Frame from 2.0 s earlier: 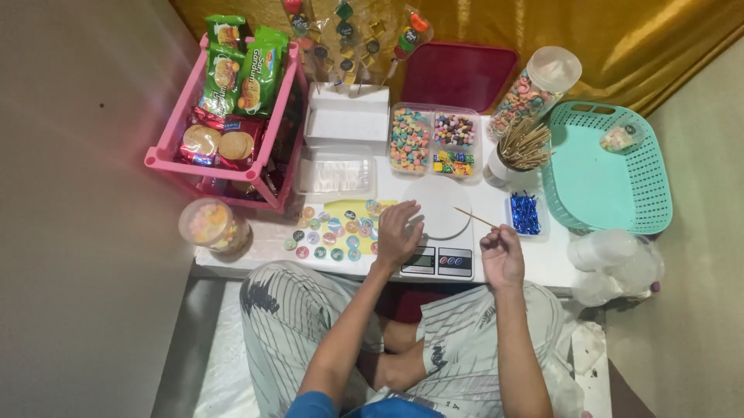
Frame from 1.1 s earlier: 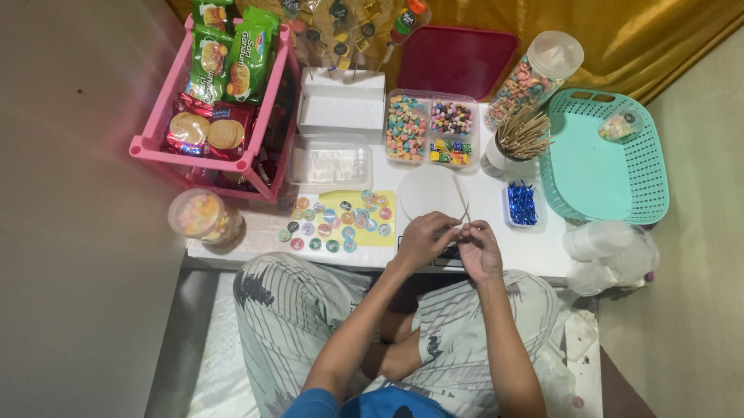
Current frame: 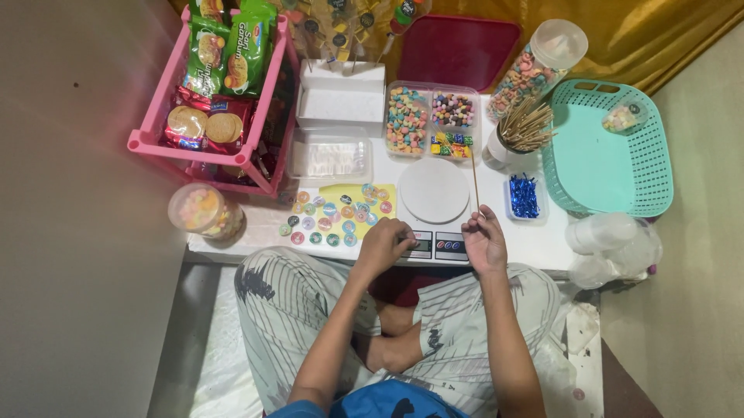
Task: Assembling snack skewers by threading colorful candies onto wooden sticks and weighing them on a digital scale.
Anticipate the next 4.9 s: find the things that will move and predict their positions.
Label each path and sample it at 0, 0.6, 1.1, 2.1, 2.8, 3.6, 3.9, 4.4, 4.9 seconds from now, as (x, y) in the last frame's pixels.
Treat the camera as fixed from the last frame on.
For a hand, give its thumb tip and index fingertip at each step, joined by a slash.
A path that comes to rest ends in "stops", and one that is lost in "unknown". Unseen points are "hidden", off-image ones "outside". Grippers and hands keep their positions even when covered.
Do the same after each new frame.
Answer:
wooden skewer: (475, 181) (476, 181) (472, 182) (419, 187) (406, 187) stops
left hand: (411, 244)/(410, 239) (362, 227)/(363, 226) (376, 219)/(375, 214) (420, 218)/(420, 212) (410, 221)/(408, 215) stops
right hand: (479, 217)/(484, 205) (479, 218)/(484, 206) (476, 218)/(481, 206) (442, 220)/(442, 212) (448, 156)/(448, 149) (459, 143)/(455, 139) (448, 140)/(447, 137) (436, 140)/(444, 139) (432, 144)/(438, 141)

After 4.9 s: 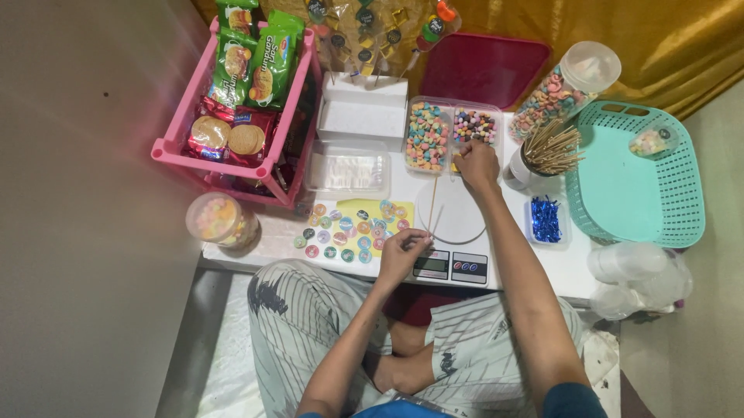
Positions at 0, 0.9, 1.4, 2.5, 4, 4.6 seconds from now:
wooden skewer: (432, 206) (444, 217) (456, 225) stops
yellow wrapped cube candy: hidden (484, 201) (485, 205) (480, 208) (461, 213) (458, 216)
right hand: (455, 159)/(462, 156) (483, 205)/(489, 193) (484, 212)/(489, 196) (481, 209)/(483, 197) (458, 218)/(460, 216) (456, 217)/(457, 217)

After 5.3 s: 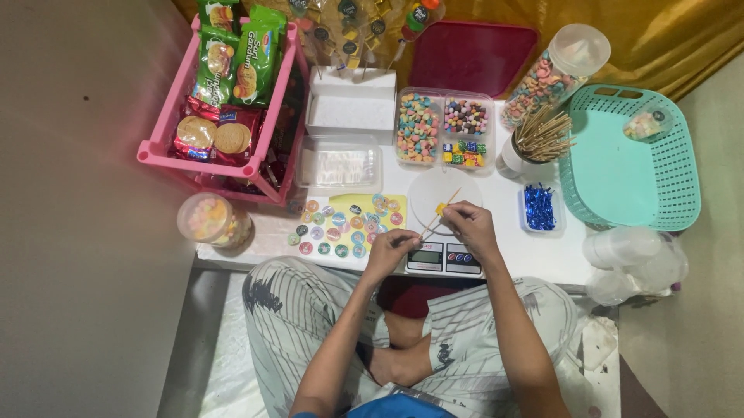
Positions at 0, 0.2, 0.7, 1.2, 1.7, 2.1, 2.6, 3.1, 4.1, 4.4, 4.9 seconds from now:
right hand: (442, 211)/(442, 210) (440, 212)/(441, 210) (439, 212)/(440, 211) (434, 212)/(435, 211) (439, 209)/(436, 210) (469, 180)/(468, 178) (467, 147)/(467, 142) (459, 149)/(469, 148) (461, 183)/(464, 171) (456, 187)/(460, 175) (456, 189)/(458, 178)

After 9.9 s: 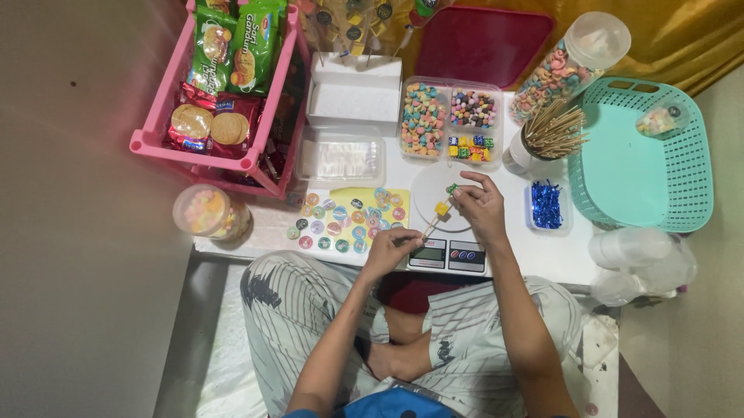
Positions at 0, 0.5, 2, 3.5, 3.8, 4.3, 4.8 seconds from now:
green wrapped cube candy: (452, 189) (453, 192) (447, 196) (437, 200) stops
right hand: (454, 192)/(462, 174) (453, 194)/(463, 176) (437, 207)/(449, 183) (430, 207)/(432, 202) (440, 196)/(439, 193) (463, 143)/(460, 136) (467, 141)/(464, 138)

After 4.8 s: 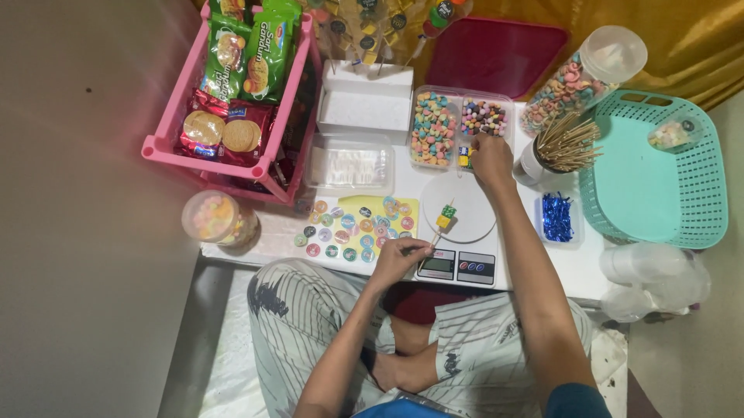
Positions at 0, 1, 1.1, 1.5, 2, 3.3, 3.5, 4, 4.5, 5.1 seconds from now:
blue wrapped cube candy: hidden hidden hidden hidden hidden (477, 191) (470, 197) (465, 200) stops
right hand: (477, 152)/(474, 149) (479, 153)/(475, 150) (478, 153)/(475, 151) (468, 154)/(470, 152) (463, 156)/(464, 151) (475, 198)/(484, 179) (467, 206)/(474, 189) (465, 205)/(468, 190) (462, 207)/(465, 194) (461, 209)/(464, 195)

